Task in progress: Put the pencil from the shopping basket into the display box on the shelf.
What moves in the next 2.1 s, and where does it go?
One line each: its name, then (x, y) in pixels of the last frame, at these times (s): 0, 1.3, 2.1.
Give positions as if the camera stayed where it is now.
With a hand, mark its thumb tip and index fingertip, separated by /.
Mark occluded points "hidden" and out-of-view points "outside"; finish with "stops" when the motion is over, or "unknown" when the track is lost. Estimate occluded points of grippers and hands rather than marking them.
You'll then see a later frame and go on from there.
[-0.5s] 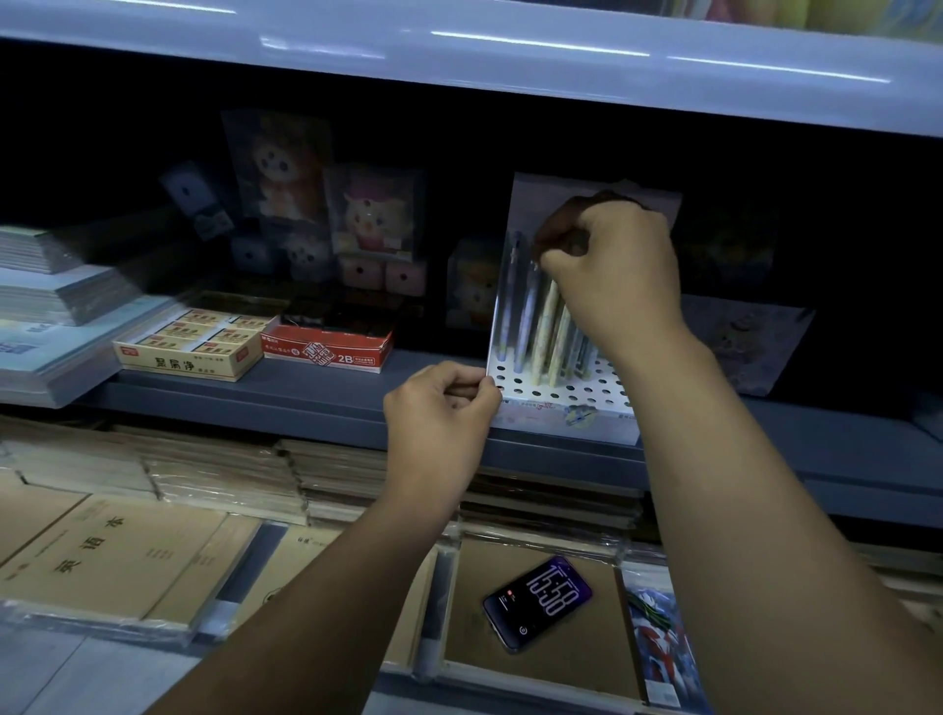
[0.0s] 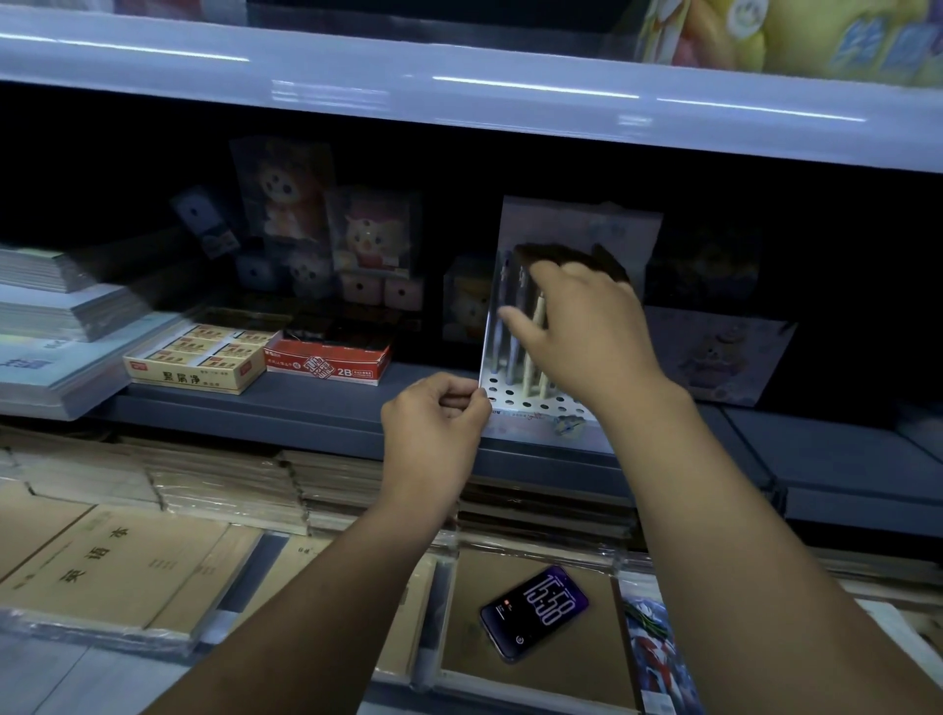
white pencil display box: (548, 354) (555, 334) (458, 289)
left hand: (477, 391)/(483, 392) (470, 418)/(467, 399) (405, 373)/(392, 350)
right hand: (503, 294)/(527, 269) (607, 395)/(604, 397) (483, 369)/(509, 360)

